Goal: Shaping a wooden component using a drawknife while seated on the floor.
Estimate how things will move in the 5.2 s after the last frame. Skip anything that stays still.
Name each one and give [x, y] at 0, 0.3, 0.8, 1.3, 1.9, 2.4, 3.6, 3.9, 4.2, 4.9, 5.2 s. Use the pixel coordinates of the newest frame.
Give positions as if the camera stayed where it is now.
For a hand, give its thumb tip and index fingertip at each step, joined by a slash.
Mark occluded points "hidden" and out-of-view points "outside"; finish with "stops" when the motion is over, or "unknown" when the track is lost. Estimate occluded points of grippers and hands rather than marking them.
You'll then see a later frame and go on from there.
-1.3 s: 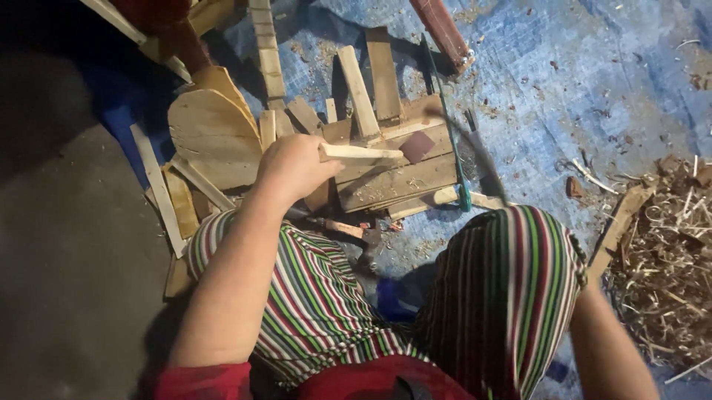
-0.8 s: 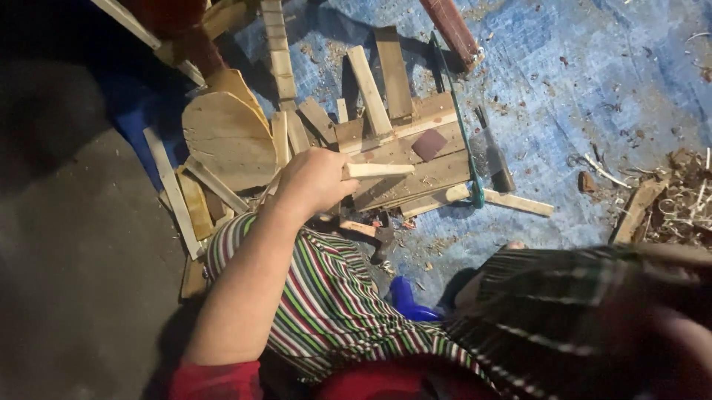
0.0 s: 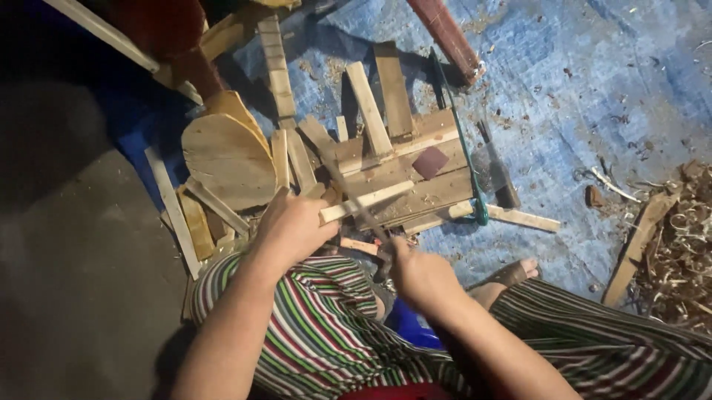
pale wooden slat: [365, 201] [365, 199] [364, 197] [359, 195] [362, 195] [365, 202] [373, 210] [373, 210] [375, 209] [415, 154] [404, 116]
long-handled hooked knife: [392, 251] [409, 232] [412, 236] [390, 249] [403, 246] [400, 256] [414, 246] [417, 249] [424, 252] [457, 251] [513, 228]
left hand: [333, 223]/[323, 223] [336, 218]/[326, 219] [334, 214]/[321, 219] [329, 213]/[316, 217] [335, 214]/[320, 219] [337, 220]/[324, 224] [349, 229]/[358, 213] [349, 229]/[359, 213] [345, 228]/[360, 210] [394, 208]/[377, 161] [406, 186]/[387, 169]
right hand: [398, 263]/[399, 250] [410, 244]/[412, 238] [412, 249]/[410, 243] [396, 262]/[394, 255] [405, 254]/[406, 245] [403, 270]/[400, 249] [396, 235]/[382, 214] [399, 234]/[390, 225] [404, 231]/[401, 227] [459, 212]/[465, 231] [510, 191]/[483, 165]

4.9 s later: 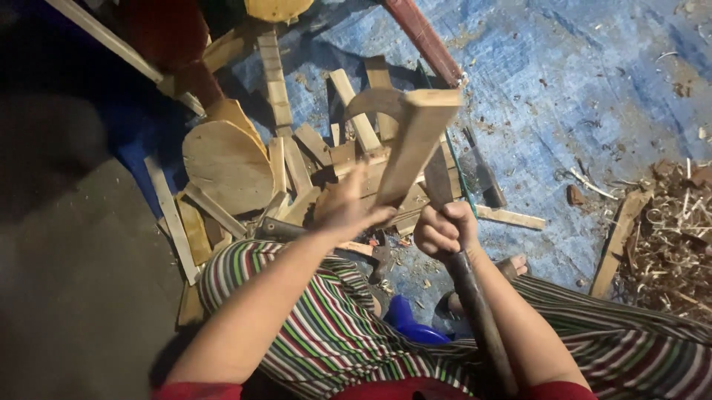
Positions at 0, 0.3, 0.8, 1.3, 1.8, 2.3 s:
pale wooden slat: [409, 153] [399, 116] [372, 186] [372, 209] [363, 214] [362, 211]
long-handled hooked knife: [451, 239] [502, 217] [425, 238] [422, 242] [455, 245] [412, 257]
left hand: [390, 204]/[373, 161] [402, 182]/[383, 167] [362, 202]/[374, 186] [367, 195]/[369, 208] [355, 198]/[361, 195] [351, 179]/[350, 198]
right hand: [451, 202]/[458, 220] [498, 182]/[473, 160] [407, 237]/[435, 180] [407, 235]/[430, 181] [427, 217]/[447, 175] [397, 246]/[396, 254]

